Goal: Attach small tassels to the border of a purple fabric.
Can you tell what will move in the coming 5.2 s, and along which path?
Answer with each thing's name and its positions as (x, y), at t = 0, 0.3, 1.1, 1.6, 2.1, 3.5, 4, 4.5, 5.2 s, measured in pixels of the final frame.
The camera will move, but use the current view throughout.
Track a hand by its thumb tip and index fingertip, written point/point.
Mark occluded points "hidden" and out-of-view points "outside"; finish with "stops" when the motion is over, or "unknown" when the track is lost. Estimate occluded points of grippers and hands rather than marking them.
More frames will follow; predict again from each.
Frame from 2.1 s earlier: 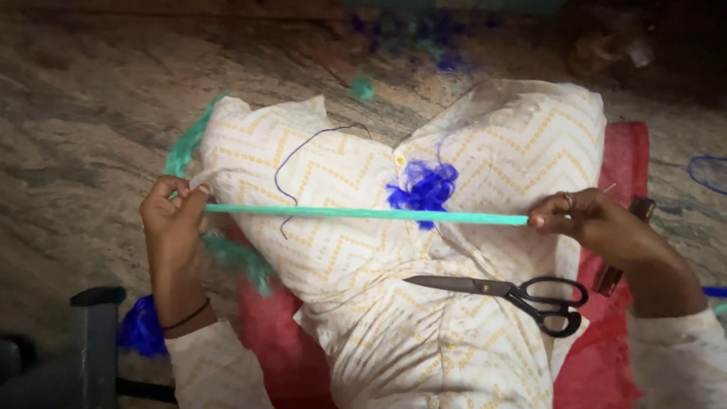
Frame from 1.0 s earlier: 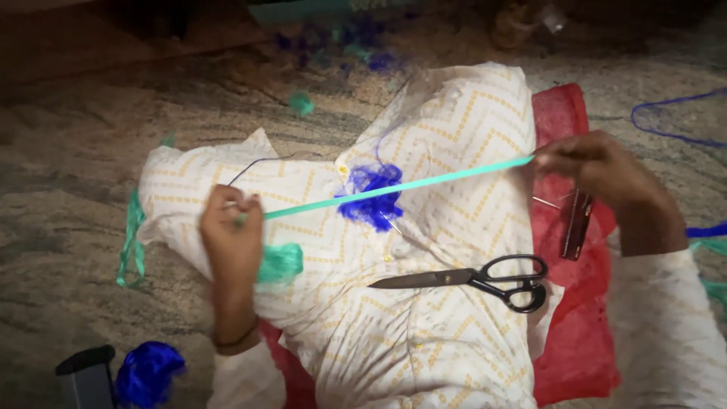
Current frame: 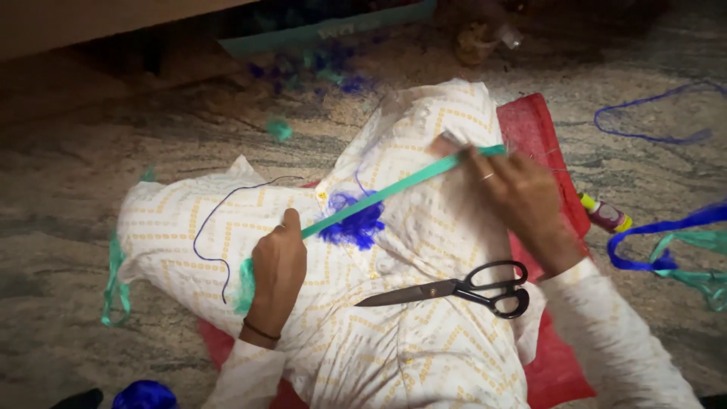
mint green silk thread bundle: (361, 206) (368, 201) (368, 205) (357, 205) (350, 208) (378, 193) (378, 193) (370, 195) (373, 197)
brown comb: (468, 157) (539, 135) (540, 140) (504, 151) (555, 165) (558, 188) (584, 149) (488, 104) (518, 95)
left hand: (290, 230)/(290, 228) (291, 231)/(292, 227) (293, 238)/(295, 234) (280, 241)/(284, 239) (276, 240)/(278, 233) (325, 198)/(321, 200) (322, 205)/(321, 204) (319, 213)/(321, 210) (320, 219)/(321, 214)
right hand: (483, 175)/(470, 149) (517, 152)/(520, 148) (526, 153)/(535, 134) (510, 160)/(501, 138) (536, 172)/(544, 159) (552, 131)/(545, 127) (567, 173)/(576, 162) (501, 132)/(507, 119) (509, 140)/(506, 112)

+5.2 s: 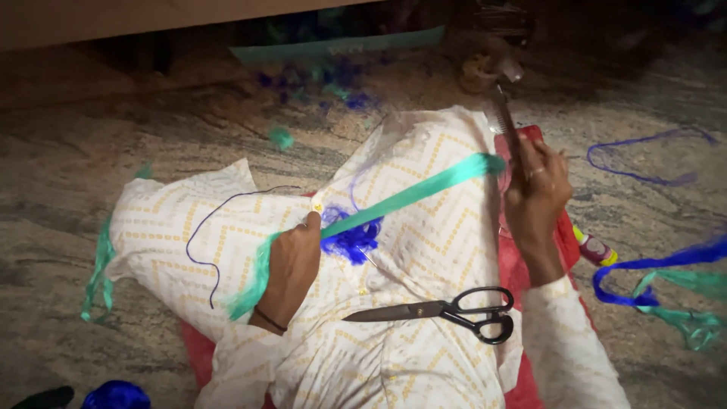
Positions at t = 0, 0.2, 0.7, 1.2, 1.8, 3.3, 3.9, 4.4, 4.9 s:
mint green silk thread bundle: (363, 216) (363, 218) (365, 218) (362, 214) (352, 213) (254, 254) (237, 263) stops
brown comb: (510, 131) (491, 171) (519, 169) (473, 177) (549, 167) (539, 204) stops
left hand: (309, 233)/(310, 229) (308, 234)/(310, 232) (307, 233)/(311, 230) (304, 232)/(305, 229) (275, 241)/(278, 237) (169, 267)/(158, 271) (417, 209)/(413, 207) (421, 230)/(417, 219) (390, 209)/(387, 202)
right hand: (500, 172)/(498, 146) (500, 177)/(496, 154) (505, 188)/(511, 176) (506, 190)/(507, 169) (540, 194)/(550, 175) (460, 192)/(455, 187) (418, 218)/(414, 214) (426, 226)/(419, 224) (485, 188)/(480, 183)

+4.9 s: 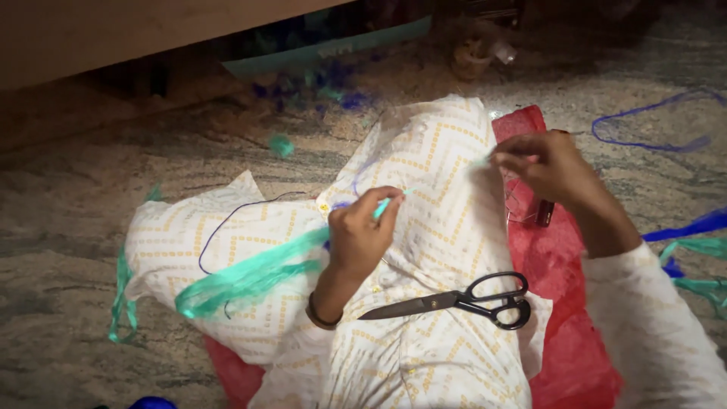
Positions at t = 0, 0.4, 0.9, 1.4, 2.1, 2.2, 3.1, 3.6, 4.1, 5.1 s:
mint green silk thread bundle: (256, 270) (244, 277) (239, 282) (236, 278) (236, 282) (236, 282) (242, 280) (247, 270) (248, 269) (234, 279)
black tailoring scissors: (456, 299) (456, 299) (462, 297) (427, 234) (419, 230) (417, 226) (464, 299) (448, 292) stops
sewing needle: hidden hidden hidden hidden hidden hidden hidden (507, 203) (410, 169) (384, 178)
left hand: (401, 200)/(397, 194) (363, 176)/(359, 175) (348, 168)/(348, 165) (340, 165)/(341, 165) (332, 168)/(334, 167) (334, 169)/(336, 169) (326, 176)/(326, 172) (358, 184)/(358, 183) (385, 174)/(388, 172) (370, 184)/(374, 182)
right hand: (495, 168)/(490, 163) (525, 220)/(523, 213) (502, 313)/(484, 299) (437, 294)/(456, 283) (427, 284)/(448, 276) (425, 281)/(449, 275) (510, 330)/(478, 302) (511, 236)/(510, 234) (432, 178)/(432, 170) (391, 182)/(391, 181)

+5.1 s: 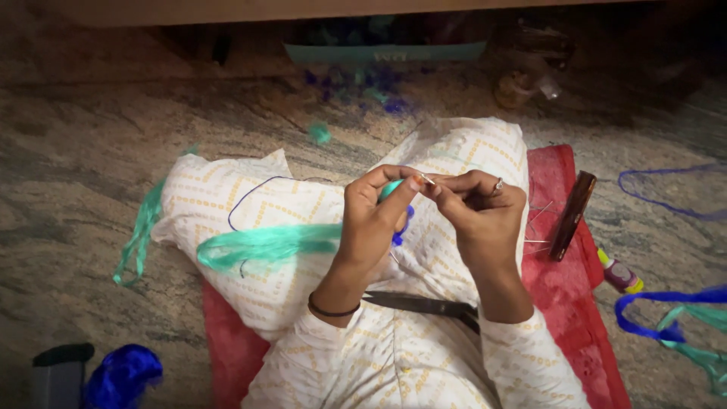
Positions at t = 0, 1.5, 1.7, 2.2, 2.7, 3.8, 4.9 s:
mint green silk thread bundle: (270, 242) (254, 252) (250, 255) (239, 256) (254, 257) (271, 243) (253, 250)
sewing needle: (429, 181) (408, 200) (416, 204) (411, 218) (417, 201) (429, 183) (413, 184)
left hand: (417, 183)/(420, 182) (381, 150)/(398, 170) (385, 156)/(408, 164) (421, 219)/(405, 186) (412, 165)/(414, 173) (429, 200)/(409, 154) (397, 175)/(394, 172)
right hand: (435, 186)/(435, 185) (417, 169)/(423, 169) (424, 170)/(421, 171) (419, 185)/(414, 186) (427, 179)/(423, 158) (441, 155)/(440, 155) (411, 189)/(415, 186)

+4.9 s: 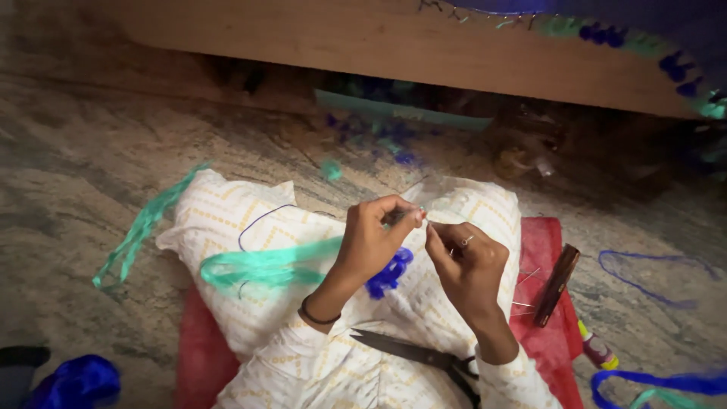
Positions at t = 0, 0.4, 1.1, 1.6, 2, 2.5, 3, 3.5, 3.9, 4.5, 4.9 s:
mint green silk thread bundle: (273, 261) (273, 260) (274, 263) (425, 203) (491, 161) (538, 102) (548, 118) (448, 251) (462, 212) (605, 170) (515, 243)
brown comb: (556, 285) (556, 285) (556, 285) (556, 285) (556, 285) (556, 285) (556, 285) (556, 285) (556, 285) (549, 286) (605, 259)
sewing needle: (433, 224) (430, 210) (427, 202) (499, 139) (595, 55) (544, 126) (502, 186) (466, 236) (493, 260) outside (569, 181)
left hand: (420, 213)/(416, 210) (393, 194)/(396, 189) (408, 217)/(399, 217) (351, 278)/(355, 278) (385, 278)/(393, 283) (434, 223)/(443, 221) (448, 218)/(448, 201) (453, 263)/(469, 223) (476, 262)/(478, 257) (703, 117)/outside (470, 248)/(477, 250)
right hand: (431, 229)/(434, 226) (434, 218)/(435, 219) (433, 210)/(437, 208) (504, 144)/(505, 144) (602, 77)/(611, 80) (721, 40)/(721, 78) (709, 36)/(711, 52) (476, 240)/(479, 230) (488, 263)/(503, 226) (536, 312)/(556, 307) (580, 294)/(570, 294)

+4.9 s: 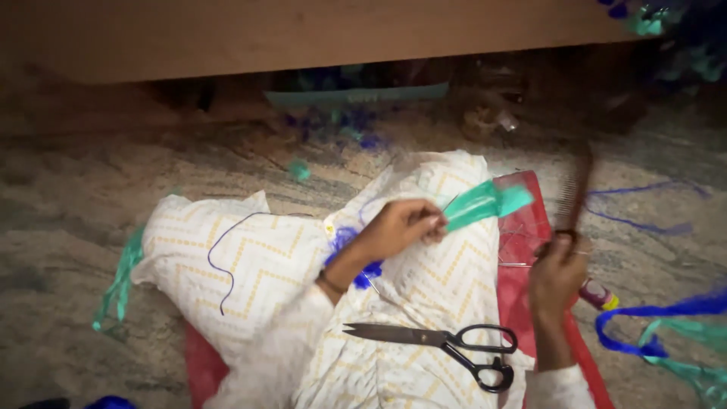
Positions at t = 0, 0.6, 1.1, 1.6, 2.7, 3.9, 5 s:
mint green silk thread bundle: (479, 202) (448, 214) (446, 220) (437, 220) (434, 220) (421, 225) (421, 223)
brown comb: (574, 199) (486, 199) (515, 217) (489, 209) (453, 223) (484, 199) (469, 207)
sewing needle: (507, 131) (404, 217) (382, 222) (376, 219) (375, 223) (339, 252) (339, 259)
left hand: (437, 217)/(444, 218) (394, 230)/(402, 235) (374, 236)/(382, 244) (368, 233)/(375, 241) (366, 239)/(375, 246) (349, 246)/(355, 245) (348, 247)/(347, 241)
right hand: (556, 238)/(546, 240) (495, 234)/(505, 229) (519, 250)/(525, 216) (507, 241)/(507, 207) (496, 240)/(493, 223) (508, 223)/(515, 188) (496, 229)/(490, 189)

